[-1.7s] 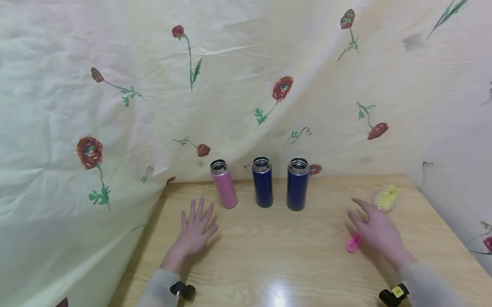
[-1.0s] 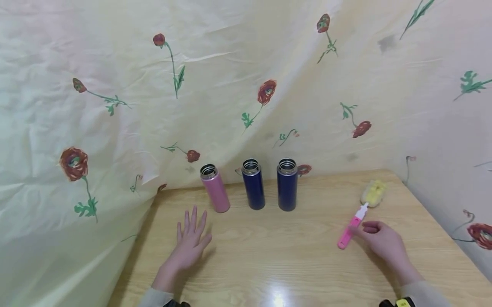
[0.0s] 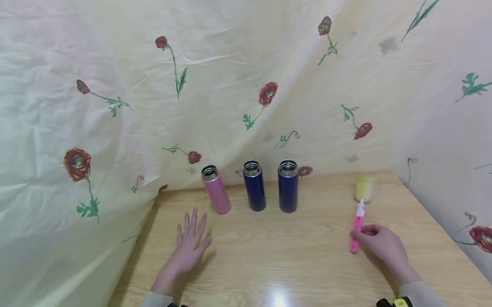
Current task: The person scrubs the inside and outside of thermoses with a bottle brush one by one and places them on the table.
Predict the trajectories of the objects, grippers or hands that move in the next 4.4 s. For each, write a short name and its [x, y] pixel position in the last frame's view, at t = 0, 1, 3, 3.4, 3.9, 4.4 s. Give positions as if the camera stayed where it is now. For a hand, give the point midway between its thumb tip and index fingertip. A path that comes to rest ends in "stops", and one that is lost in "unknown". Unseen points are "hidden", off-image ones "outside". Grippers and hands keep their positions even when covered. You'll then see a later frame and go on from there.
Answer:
pink-handled bottle brush with yellow sponge head: [361, 212] [360, 204] [345, 133] [341, 121] [327, 123] [325, 124]
left hand: [215, 226] [215, 226] [285, 189] [294, 178] stops
right hand: [365, 230] [393, 212] [398, 125] [389, 94] [360, 92] [354, 91]

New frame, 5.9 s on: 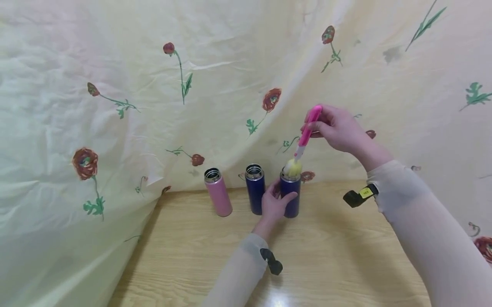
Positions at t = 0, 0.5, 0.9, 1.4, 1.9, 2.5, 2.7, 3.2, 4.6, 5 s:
pink-handled bottle brush with yellow sponge head: [301, 148] [301, 149] [297, 155] [294, 173] [298, 185] [284, 204] [282, 206] [283, 208] [304, 204] [303, 202]
dark blue thermos: [290, 193] [290, 193] [290, 192] [290, 191] [288, 198] [267, 209] [267, 211] [268, 212] [266, 215] [262, 214]
left hand: [296, 185] [297, 185] [297, 185] [298, 184] [298, 195] [278, 210] [278, 212] [278, 214] [276, 216] [271, 215]
right hand: [316, 124] [314, 124] [307, 134] [301, 158] [308, 171] [307, 198] [306, 199] [306, 203] [346, 190] [344, 193]

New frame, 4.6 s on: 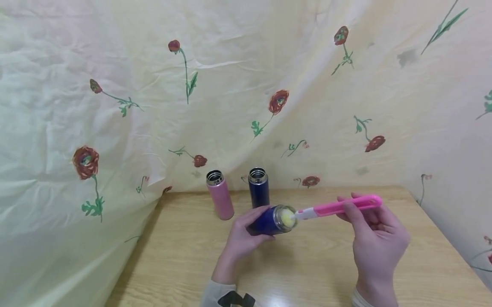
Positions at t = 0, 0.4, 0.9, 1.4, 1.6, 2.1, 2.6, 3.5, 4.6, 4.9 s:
pink-handled bottle brush with yellow sponge head: [311, 212] [310, 210] [293, 217] [277, 213] [274, 212] [282, 211] [284, 209] [299, 210] [306, 212] [309, 214]
dark blue thermos: [269, 221] [265, 220] [256, 223] [261, 218] [258, 215] [257, 216] [255, 216] [260, 222] [261, 232] [260, 234]
left hand: [280, 223] [275, 221] [266, 224] [271, 219] [268, 216] [266, 216] [264, 216] [269, 224] [269, 229] [268, 231]
right hand: [357, 199] [354, 202] [328, 213] [297, 209] [298, 207] [315, 204] [317, 202] [340, 194] [349, 192] [353, 193]

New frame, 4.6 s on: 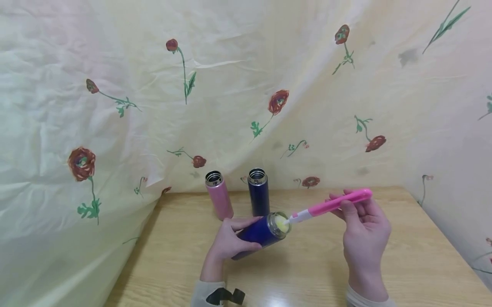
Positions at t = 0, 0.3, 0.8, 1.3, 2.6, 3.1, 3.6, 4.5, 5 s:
pink-handled bottle brush with yellow sponge head: [306, 214] [309, 216] [313, 215] [312, 214] [283, 221] [297, 217] [302, 215] [316, 213] [303, 212]
dark blue thermos: [261, 234] [259, 236] [257, 236] [259, 230] [263, 233] [264, 232] [261, 231] [257, 225] [257, 222]
right hand: [350, 194] [354, 195] [361, 195] [357, 195] [301, 211] [332, 199] [341, 200] [362, 199] [343, 201]

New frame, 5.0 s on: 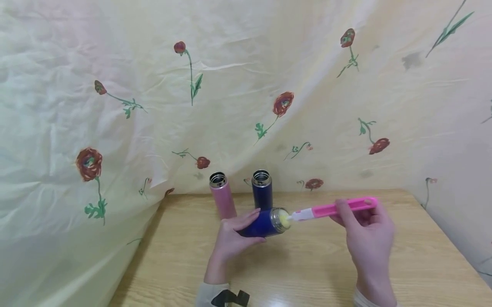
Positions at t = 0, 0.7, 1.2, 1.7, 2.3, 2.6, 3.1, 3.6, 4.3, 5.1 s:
pink-handled bottle brush with yellow sponge head: [309, 213] [287, 227] [287, 237] [294, 222] [314, 214] [320, 219] [313, 231] [290, 226] [293, 219] [315, 215]
dark blue thermos: [262, 223] [266, 233] [265, 242] [266, 230] [260, 227] [259, 236] [257, 242] [265, 236] [263, 232] [258, 230]
left hand: [270, 228] [274, 233] [274, 240] [273, 231] [268, 229] [268, 235] [266, 240] [272, 235] [269, 231] [266, 231]
right hand: [349, 202] [306, 224] [306, 233] [328, 209] [360, 202] [369, 205] [362, 227] [326, 213] [326, 209] [361, 202]

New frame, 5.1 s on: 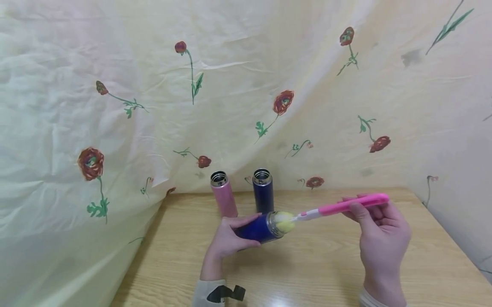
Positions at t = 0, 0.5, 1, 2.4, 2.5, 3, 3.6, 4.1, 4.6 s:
pink-handled bottle brush with yellow sponge head: [316, 212] [328, 210] [376, 197] [331, 205] [331, 204] [332, 203] [336, 200] stops
dark blue thermos: [259, 228] [257, 228] [250, 223] [259, 228] [259, 228] [260, 228] [261, 226] [259, 223] [254, 217]
left hand: [267, 229] [265, 228] [258, 224] [265, 227] [266, 228] [267, 229] [268, 228] [265, 224] [260, 219]
right hand: [361, 199] [377, 196] [442, 203] [382, 195] [382, 195] [385, 194] [386, 192] stops

